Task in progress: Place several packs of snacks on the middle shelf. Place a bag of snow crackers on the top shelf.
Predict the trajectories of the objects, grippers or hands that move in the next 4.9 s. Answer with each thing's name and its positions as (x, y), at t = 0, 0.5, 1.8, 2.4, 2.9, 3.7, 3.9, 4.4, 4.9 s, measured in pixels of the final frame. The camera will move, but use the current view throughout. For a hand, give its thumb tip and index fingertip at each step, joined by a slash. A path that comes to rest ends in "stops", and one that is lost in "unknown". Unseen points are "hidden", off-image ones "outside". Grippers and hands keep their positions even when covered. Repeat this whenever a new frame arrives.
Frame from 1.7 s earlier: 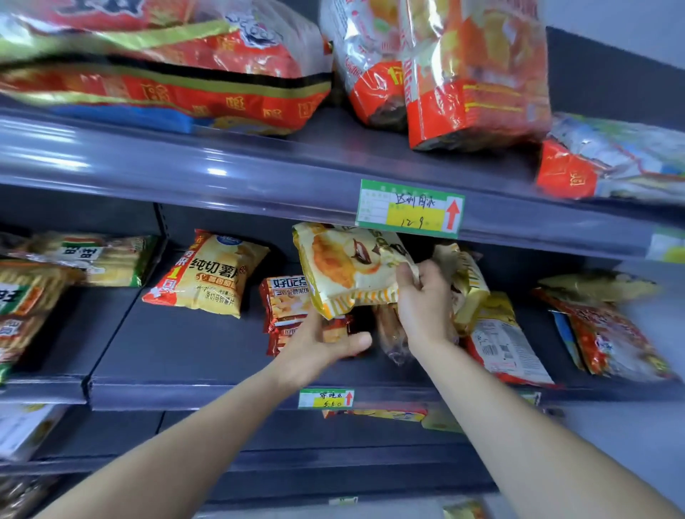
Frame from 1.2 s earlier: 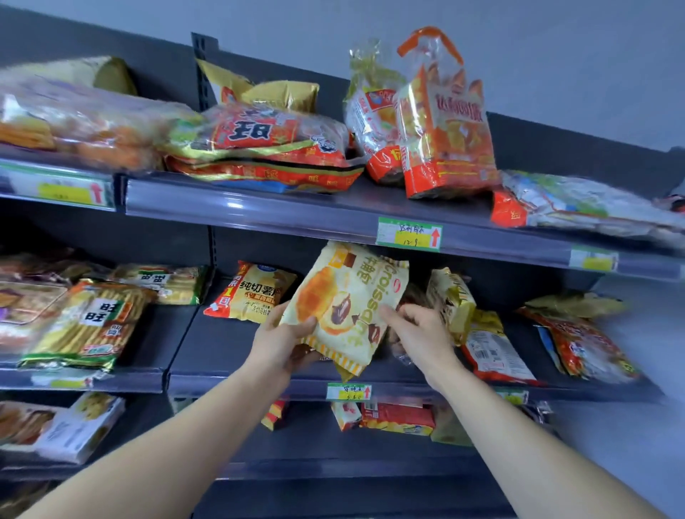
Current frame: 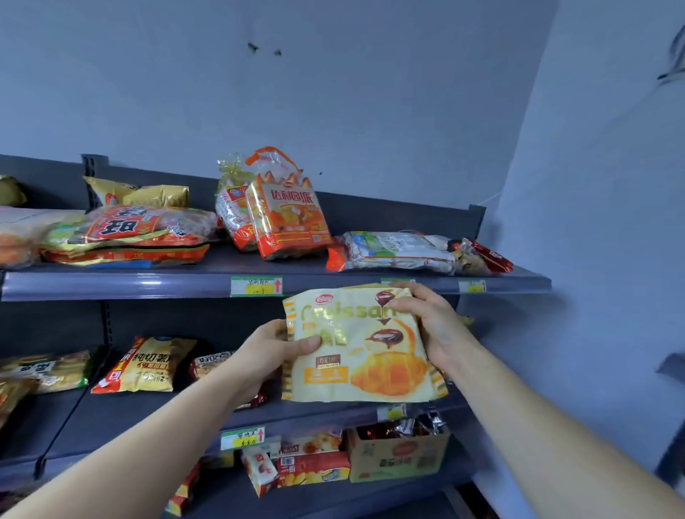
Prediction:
yellow croissant bag: (359, 345) (361, 287) (369, 234) (370, 249) stops
orange snow cracker bag: (391, 253) (391, 253) (416, 175) (418, 157) (357, 165) (72, 158) outside outside outside
left hand: (321, 345)/(312, 334) (346, 283)/(332, 281) (362, 223)/(347, 221) (372, 208)/(347, 210) (347, 197)/(319, 208) (17, 228)/outside outside outside outside
right hand: (386, 309)/(386, 291) (434, 275)/(435, 273) (447, 189)/(455, 190) (451, 177)/(455, 181) (407, 181)/(409, 183) (200, 184)/(197, 163) (103, 198)/(105, 182) outside outside

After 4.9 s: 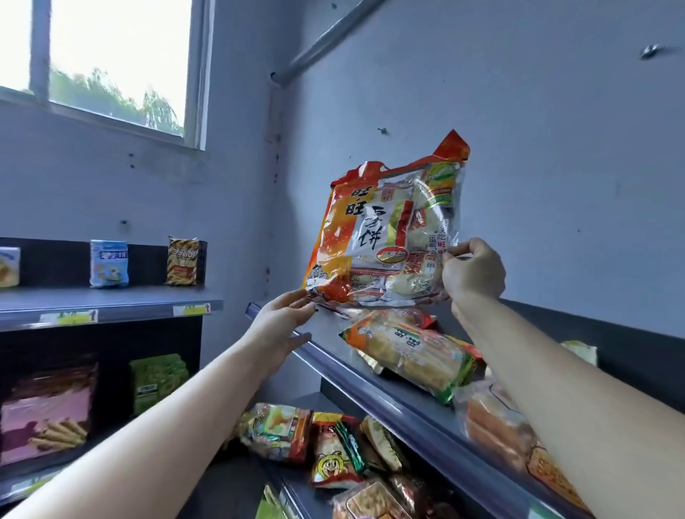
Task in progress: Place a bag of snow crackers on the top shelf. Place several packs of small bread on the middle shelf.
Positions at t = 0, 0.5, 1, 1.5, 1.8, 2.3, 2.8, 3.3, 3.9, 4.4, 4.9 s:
orange snow cracker bag: (385, 230) (354, 246) (341, 262) (332, 271) (325, 282) (310, 287) (310, 287) (310, 287) hidden hidden hidden
small clear bread packet: (295, 307) (293, 303) (292, 300) (280, 283) (287, 275) (297, 289) (346, 283) (408, 302) (613, 348) hidden hidden
left hand: (313, 307)/(312, 293) (296, 293)/(295, 292) (278, 299)/(276, 304) (268, 281)/(269, 282) (265, 276)/(266, 269) (280, 275)/(281, 272) (330, 290)/(322, 289) (391, 286)/(391, 282) (565, 365)/(552, 363) outside unknown
right hand: (446, 250)/(446, 254) (395, 256)/(391, 258) (374, 270)/(370, 271) (361, 287)/(357, 283) (352, 300)/(347, 293) (305, 267)/(324, 277) (366, 274)/(360, 270) (435, 265)/(420, 267) (675, 396)/outside unknown

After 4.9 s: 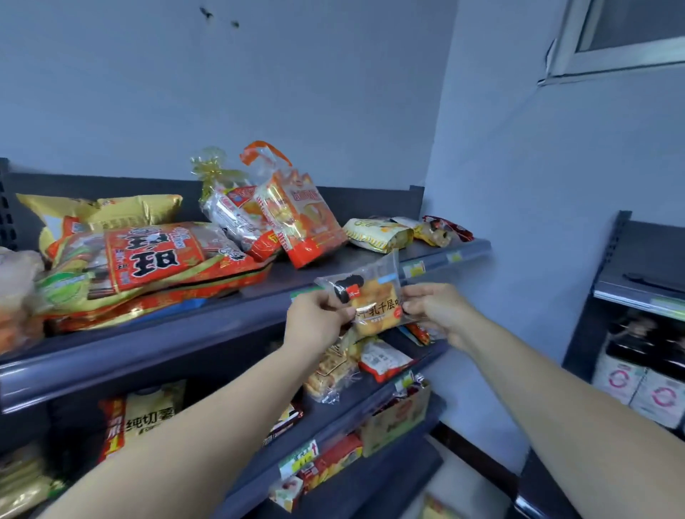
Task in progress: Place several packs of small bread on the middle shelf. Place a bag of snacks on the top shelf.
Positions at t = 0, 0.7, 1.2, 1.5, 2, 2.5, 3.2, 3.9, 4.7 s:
small clear bread packet: (367, 300) (417, 329) (419, 326) (411, 331) (392, 343) (381, 345) hidden hidden (376, 346)
red mini bun snack bag: (382, 358) (379, 350) (378, 346) (373, 346) (370, 355) (368, 341) (390, 330) (460, 332) (473, 231)
red and white biscuit pack: (452, 227) (452, 227) (452, 227) (452, 227) (452, 227) (452, 227) (452, 227) (452, 227) (434, 226)
left hand: (352, 309)/(341, 316) (400, 335)/(396, 333) (394, 351)/(379, 346) (399, 350)/(378, 340) (388, 352)/(358, 339) (367, 325)/(360, 323) (406, 320)/(393, 326) (485, 326)/(453, 332) (472, 233)/(460, 232)
right hand: (405, 309)/(394, 296) (443, 310)/(444, 310) (439, 312)/(439, 311) (427, 317)/(426, 316) (405, 324)/(404, 322) (399, 329)/(394, 326) (405, 327)/(395, 324) (479, 325)/(459, 324) (483, 214)/(474, 226)

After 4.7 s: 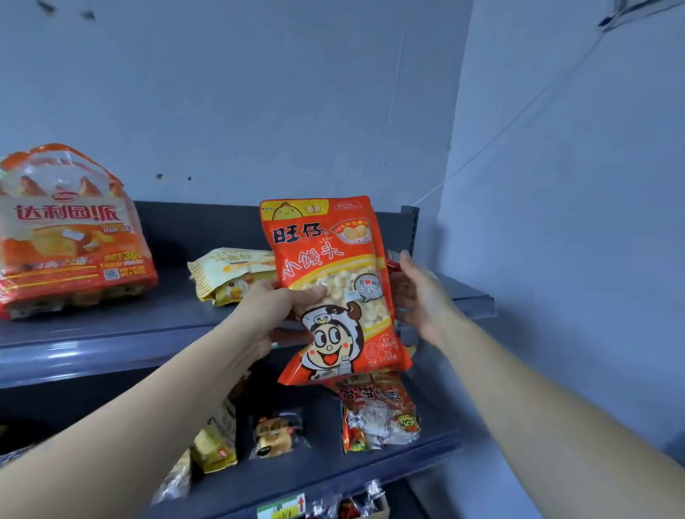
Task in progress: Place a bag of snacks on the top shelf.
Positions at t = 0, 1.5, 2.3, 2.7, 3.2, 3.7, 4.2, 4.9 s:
red mini bun snack bag: (332, 289) (370, 267) (324, 246) stops
red and white biscuit pack: (394, 268) (399, 202) (270, 252) (195, 296) (73, 429) (53, 460) (39, 449) (59, 456)
clear sachima pastry pack: (174, 478) (174, 478) (174, 478) (174, 478) (174, 478) (174, 478) (174, 478) (128, 449)
yellow croissant bag: (216, 437) (216, 437) (216, 437) (216, 437) (216, 437) (203, 422) (190, 408) (201, 425)
left hand: (327, 292)/(314, 286) (355, 219)/(338, 226) (222, 226)/(223, 227) (95, 263)/(73, 273) outside outside outside outside
right hand: (393, 256)/(380, 277) (427, 206)/(423, 209) (304, 228)/(304, 231) (212, 269)/(224, 279) (45, 418)/(64, 438) (50, 444)/(61, 451) (147, 436)/(144, 440) (149, 450)/(145, 463)

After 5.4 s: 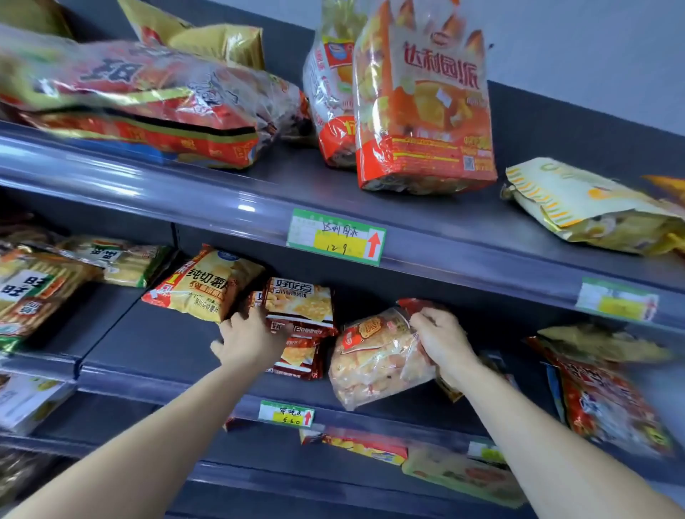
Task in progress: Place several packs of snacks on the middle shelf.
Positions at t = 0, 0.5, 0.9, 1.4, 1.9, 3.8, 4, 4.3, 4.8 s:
clear sachima pastry pack: (380, 356) (353, 390) (269, 412) outside outside (110, 87) (114, 87) (119, 91) (118, 71)
yellow croissant bag: (32, 16) (32, 16) (32, 16) (32, 16) (32, 16) hidden outside outside outside
left hand: (291, 321)/(261, 315) (340, 387)/(334, 424) (197, 516)/(197, 484) unknown
right hand: (413, 319)/(411, 334) (430, 358)/(452, 391) (390, 419)/(408, 451) (5, 429)/(27, 394) outside outside outside outside outside

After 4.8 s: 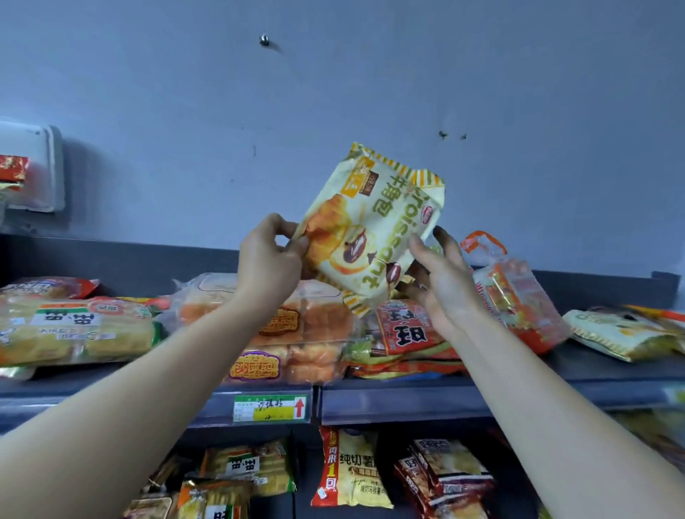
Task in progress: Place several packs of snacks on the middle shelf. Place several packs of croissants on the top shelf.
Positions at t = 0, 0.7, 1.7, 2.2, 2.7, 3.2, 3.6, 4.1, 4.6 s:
red mini bun snack bag: (658, 314) (658, 314) (658, 314) outside outside outside outside outside outside
yellow croissant bag: (369, 227) (661, 357) (641, 329) (629, 323) (599, 314) (612, 314) stops
left hand: (301, 236)/(297, 241) (640, 325)/(598, 314) (615, 318)/(602, 304) (650, 346)/(616, 298) (602, 333)/(576, 303) outside/(671, 334) (683, 338)/outside outside outside
right hand: (405, 236)/(424, 227) outside outside outside outside outside outside outside outside

